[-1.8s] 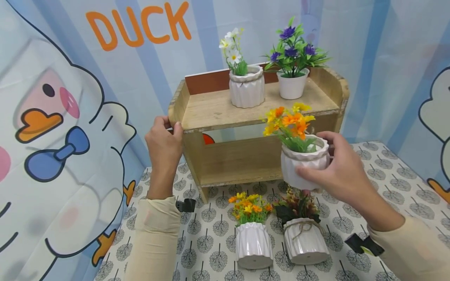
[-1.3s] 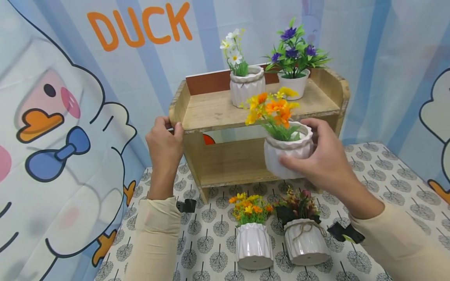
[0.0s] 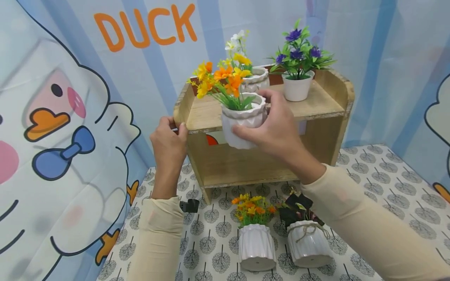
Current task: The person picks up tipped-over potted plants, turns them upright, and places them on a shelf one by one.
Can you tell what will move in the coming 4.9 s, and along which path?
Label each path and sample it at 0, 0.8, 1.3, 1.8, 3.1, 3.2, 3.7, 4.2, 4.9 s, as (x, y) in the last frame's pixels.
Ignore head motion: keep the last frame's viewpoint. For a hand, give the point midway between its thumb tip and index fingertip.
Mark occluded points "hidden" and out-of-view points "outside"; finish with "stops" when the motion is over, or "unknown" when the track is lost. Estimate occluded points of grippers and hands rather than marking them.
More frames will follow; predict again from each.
orange and yellow flowers in white ribbed pot with twine rim: (240, 110) (220, 95) (213, 89) (207, 86) stops
right hand: (243, 112) (224, 98) (217, 93) (211, 90) (207, 91) (207, 91) (208, 92) (210, 92) (220, 97)

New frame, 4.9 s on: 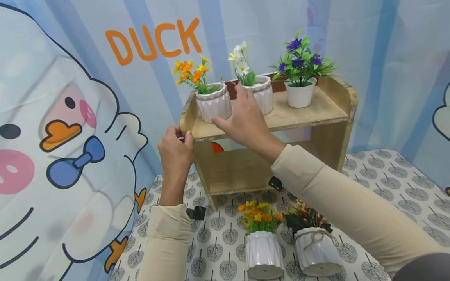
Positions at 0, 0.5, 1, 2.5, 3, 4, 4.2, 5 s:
right hand: (224, 104) (232, 111) (247, 122) (272, 157) (280, 172) (298, 212) (301, 220) (306, 233)

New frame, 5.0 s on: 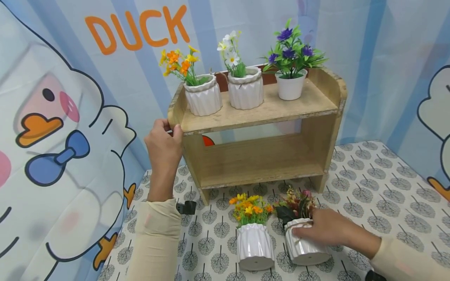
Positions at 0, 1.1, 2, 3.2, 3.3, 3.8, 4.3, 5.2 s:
pink and cream roses in white pot with twine bow: (304, 227) (303, 228) (302, 216) (293, 180) (293, 178) (290, 164) (288, 155) (286, 148)
right hand: (296, 224) (296, 227) (298, 210) (288, 179) (288, 177) (285, 165) (284, 155) (282, 147)

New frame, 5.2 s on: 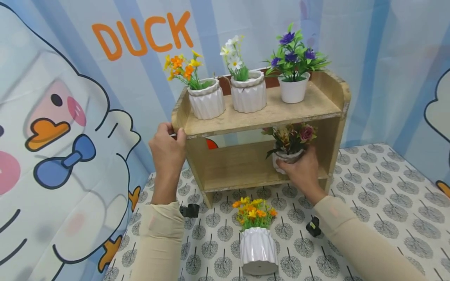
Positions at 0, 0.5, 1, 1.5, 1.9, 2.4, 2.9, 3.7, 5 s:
right hand: (285, 149) (285, 147) (286, 147) (285, 147) (286, 153) (286, 160) (284, 173) (274, 196) (253, 237)

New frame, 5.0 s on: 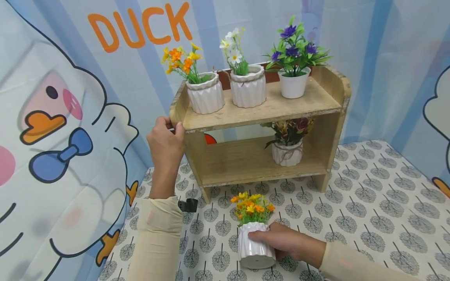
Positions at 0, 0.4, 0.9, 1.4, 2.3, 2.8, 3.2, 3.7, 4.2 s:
yellow and orange daisies in white ribbed pot: (255, 230) (254, 230) (254, 231) (255, 229) (249, 218) (247, 210) (246, 202) (244, 194) (238, 180)
right hand: (250, 232) (252, 236) (252, 236) (251, 236) (250, 219) (248, 212) (249, 206) (247, 198) (240, 185)

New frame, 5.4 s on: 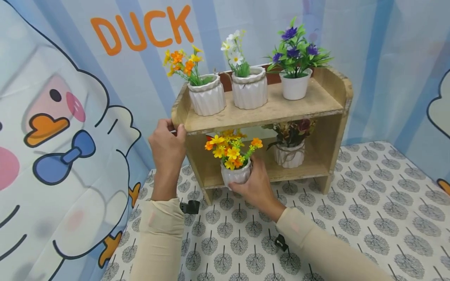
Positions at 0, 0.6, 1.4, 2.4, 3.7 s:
yellow and orange daisies in white ribbed pot: (236, 161) (234, 154) stops
right hand: (237, 167) (235, 160) (235, 155) (236, 155) (239, 153)

